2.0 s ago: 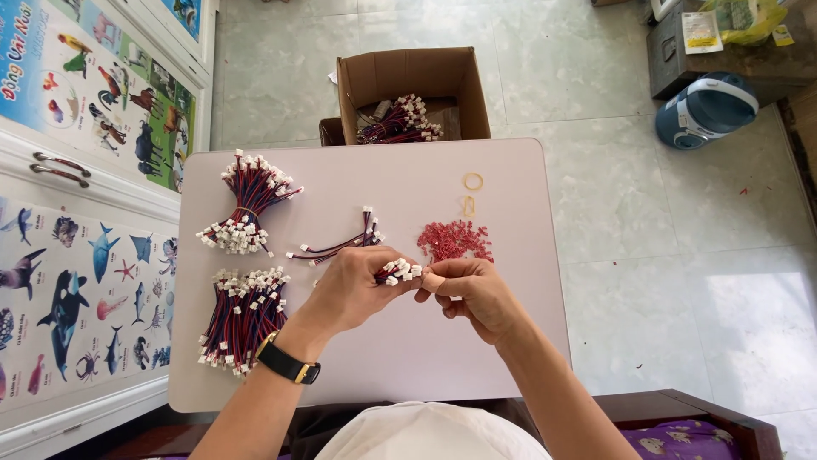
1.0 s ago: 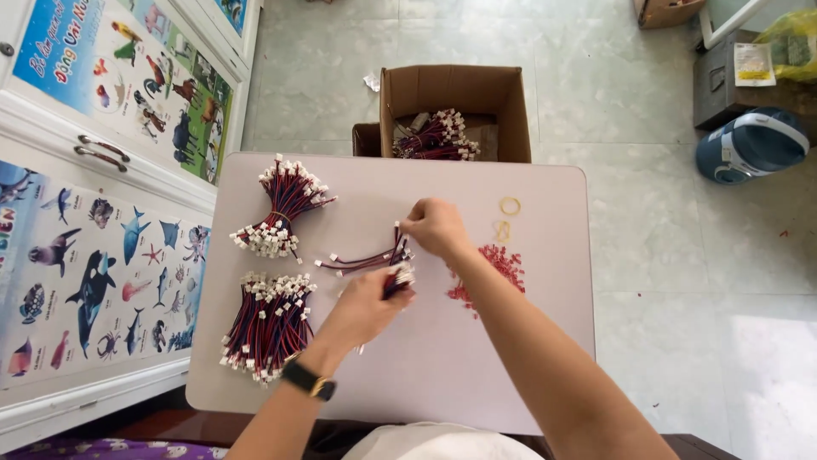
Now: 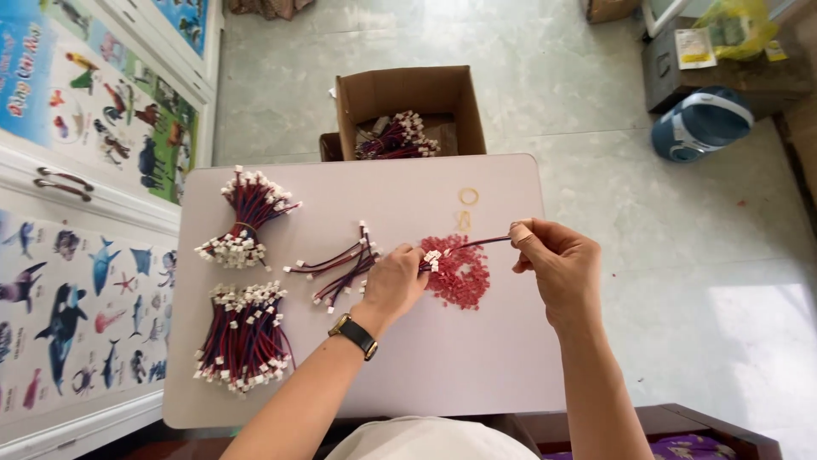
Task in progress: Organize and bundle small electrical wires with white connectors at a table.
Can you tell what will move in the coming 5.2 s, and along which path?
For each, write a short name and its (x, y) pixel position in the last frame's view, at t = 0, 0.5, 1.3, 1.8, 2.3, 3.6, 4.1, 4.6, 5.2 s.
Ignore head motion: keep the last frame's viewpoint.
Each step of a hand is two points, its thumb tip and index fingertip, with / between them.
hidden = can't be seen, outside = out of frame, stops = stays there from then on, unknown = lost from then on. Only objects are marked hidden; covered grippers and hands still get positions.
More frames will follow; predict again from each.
handful of red and blue wires with white connectors: (415, 266) (398, 268) (379, 289) (375, 300) (365, 295) (404, 279) (409, 279) (405, 282) (402, 292)
single wire with white connectors: (480, 241) (416, 293) (412, 300) (404, 298) (398, 298) hidden hidden hidden hidden
single wire with white connectors: hidden hidden hidden hidden hidden (435, 232) (464, 286) (430, 311) (428, 294)
left hand: (424, 272)/(421, 266) (428, 268)/(416, 285) (409, 307)/(400, 308) (402, 304)/(402, 301) (393, 308)/(387, 312) (409, 290)/(405, 280) (417, 284)/(410, 279) (413, 292)/(408, 280) (437, 307)/(414, 316)
right hand: (514, 229)/(517, 226) (439, 278)/(437, 274) (420, 296)/(422, 276) (411, 289)/(407, 298) (406, 293)/(401, 301) (473, 233)/(470, 228) (489, 267)/(483, 269) (449, 293)/(445, 293) (433, 295)/(427, 297)

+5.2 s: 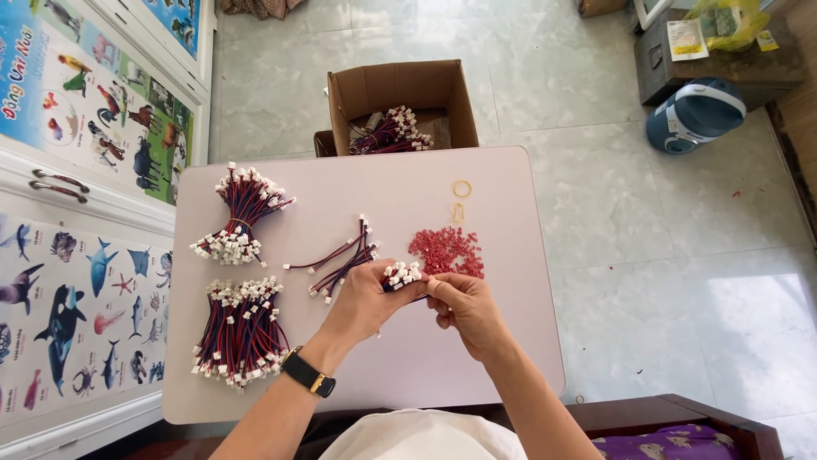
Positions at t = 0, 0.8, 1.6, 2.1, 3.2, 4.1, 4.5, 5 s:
handful of red and blue wires with white connectors: (396, 279) (381, 285) (329, 295) (410, 269) (397, 294) (390, 295) (370, 271) (375, 280)
single wire with white connectors: (325, 259) (325, 259) (327, 255) (435, 219) (422, 292) (417, 288) (394, 277) hidden
single wire with white connectors: hidden hidden hidden (341, 244) (341, 244) (341, 244) (341, 244) (340, 227)
left hand: (430, 292)/(409, 302) (421, 300)/(406, 298) (351, 294)/(346, 310) (416, 276)/(411, 271) (426, 293)/(413, 300) (409, 296)/(410, 295) (406, 287)/(390, 296) (392, 287)/(385, 289)
right hand: (428, 283)/(422, 285) (422, 283)/(417, 289) (350, 237)/(345, 236) (458, 191)/(458, 194) (428, 287)/(421, 293) (420, 285)/(415, 288) (400, 282)/(395, 285) (371, 227)/(377, 224)

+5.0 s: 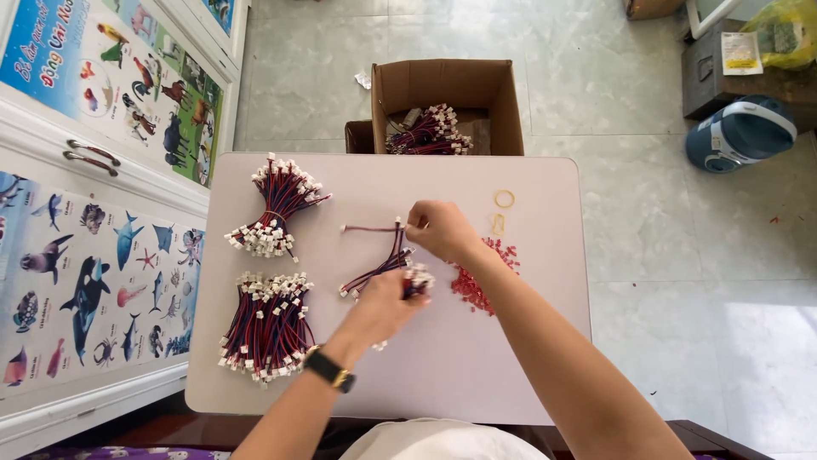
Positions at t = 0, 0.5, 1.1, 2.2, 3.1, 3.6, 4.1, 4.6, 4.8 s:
handful of red and blue wires with white connectors: (408, 287) (454, 293) (420, 287) (431, 320) (425, 312) (429, 321) (424, 303) (364, 302) (390, 296)
single wire with white connectors: (374, 229) (494, 248) (499, 353) (465, 320) (457, 325) (459, 318) (448, 316) hidden hidden
single wire with white connectors: hidden hidden hidden hidden hidden hidden hidden (405, 263) (389, 247)
left hand: (425, 298)/(417, 298) (460, 304)/(457, 293) (428, 299)/(423, 292) (470, 329)/(469, 327) (454, 330)/(448, 324) (450, 331)/(455, 321) (453, 323)/(443, 319) (390, 298)/(376, 329) (404, 303)/(397, 295)
right hand: (406, 232)/(412, 228) (539, 257)/(535, 250) (536, 331)/(526, 326) (469, 318)/(459, 320) (459, 324)/(465, 292) (456, 320)/(456, 325) (450, 316)/(446, 321) (406, 232)/(396, 227) (408, 222)/(402, 218)

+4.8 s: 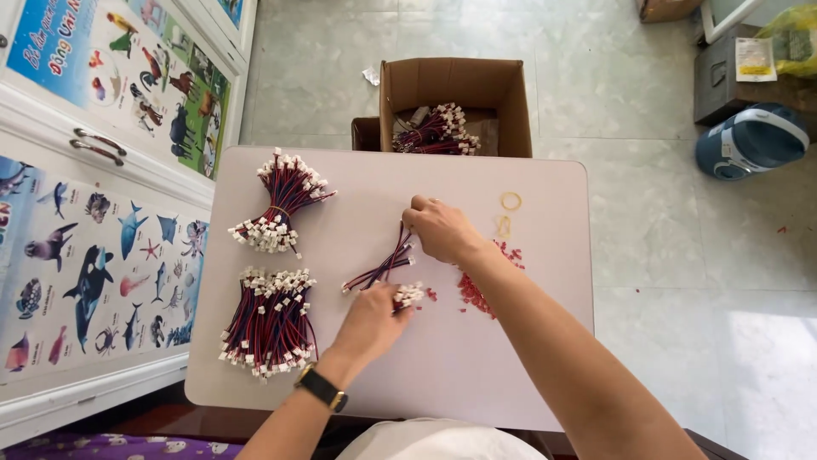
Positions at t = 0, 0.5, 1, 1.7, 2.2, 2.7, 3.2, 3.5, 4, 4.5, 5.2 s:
handful of red and blue wires with white connectors: (397, 303) (404, 297) (426, 300) (421, 308) (413, 303) (405, 300) (389, 292) (383, 280) (371, 291) (353, 263) (424, 235)
single wire with white connectors: (397, 253) (441, 287) (454, 307) (461, 310) (451, 306) (442, 309) (415, 303) (413, 304) hidden hidden hidden
left hand: (411, 311)/(404, 302) (434, 313)/(430, 310) (455, 313)/(445, 320) (460, 317)/(453, 327) (458, 313)/(454, 324) (439, 321)/(436, 325) (425, 309)/(429, 300) (403, 263)/(416, 268) (408, 274)/(404, 279) (374, 269)/(355, 268) (443, 241)/(427, 243)
right hand: (417, 228)/(411, 224) (457, 279)/(452, 270) (461, 307)/(472, 272) (465, 307)/(455, 309) (461, 298)/(451, 300) (451, 302)/(445, 306) (424, 301)/(421, 304) (434, 295)/(396, 311) (434, 282)/(398, 305) (400, 217)/(395, 216) (451, 233)/(455, 223)

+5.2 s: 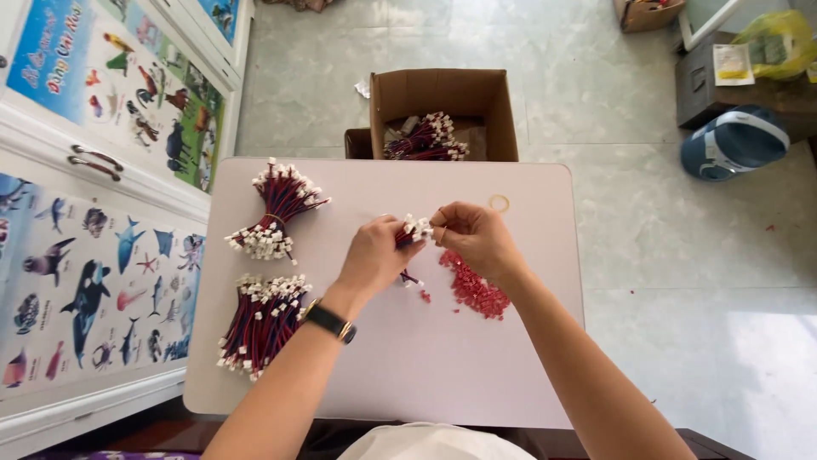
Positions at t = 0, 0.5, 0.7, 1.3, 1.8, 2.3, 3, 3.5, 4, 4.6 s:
handful of red and blue wires with white connectors: (405, 236) (309, 219) (312, 255) (415, 286) (455, 305) (422, 335) (409, 332) (407, 336) (410, 340) (374, 295)
single wire with white connectors: hidden (363, 289) (368, 288) (479, 227) (532, 287) (456, 340) (440, 336) (439, 328) (439, 325) hidden
left hand: (424, 242)/(408, 244) (323, 197)/(327, 198) (326, 237)/(333, 240) (421, 296)/(418, 293) (453, 315)/(448, 303) (443, 341)/(444, 326) (421, 353)/(434, 329) (423, 332)/(435, 331) (415, 325)/(438, 330) (395, 310)/(385, 329)
right hand: (430, 233)/(435, 224) (411, 267)/(401, 264) (399, 291)/(393, 283) (497, 271)/(502, 256) (573, 293)/(567, 285) (456, 325)/(444, 330) (449, 335)/(449, 304) (438, 323)/(431, 325) (436, 322)/(432, 321) (418, 315)/(415, 311)

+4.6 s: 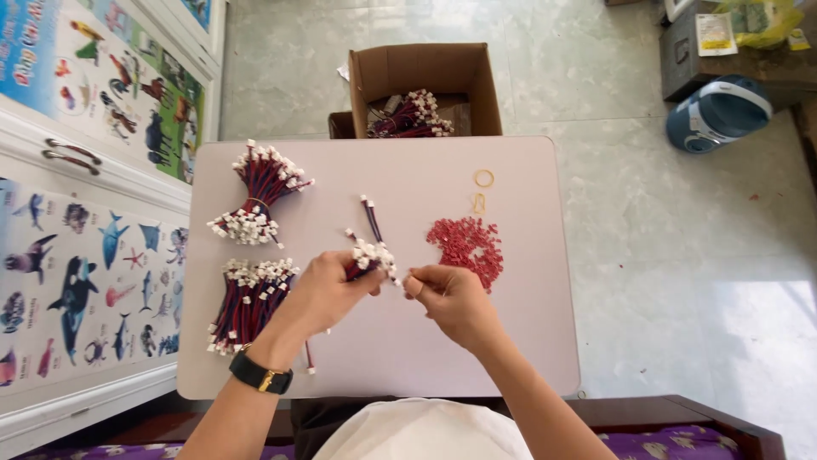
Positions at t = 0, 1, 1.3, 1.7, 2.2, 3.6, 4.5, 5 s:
handful of red and blue wires with white connectors: (363, 264) (411, 263) (404, 264) (380, 299) (373, 303) (364, 267) (379, 262) (372, 280)
single wire with white connectors: hidden (409, 300) (419, 282) (408, 305) (400, 300) hidden hidden hidden
single wire with white connectors: (377, 227) (377, 227) (377, 227) (377, 227) (377, 227) (388, 221) (408, 261) (405, 279)
left hand: (384, 278)/(375, 298) (415, 274)/(410, 264) (423, 277)/(410, 281) (405, 317)/(377, 322) (392, 304)/(391, 314) (387, 281)/(370, 285) (404, 266)/(390, 284) (402, 282)/(396, 289)
right hand: (408, 285)/(406, 283) (434, 302)/(431, 300) (428, 277)/(423, 278) (414, 304)/(420, 287) (406, 293)/(403, 302) (404, 253)/(405, 246) (418, 266)/(416, 261) (406, 277)/(402, 279)

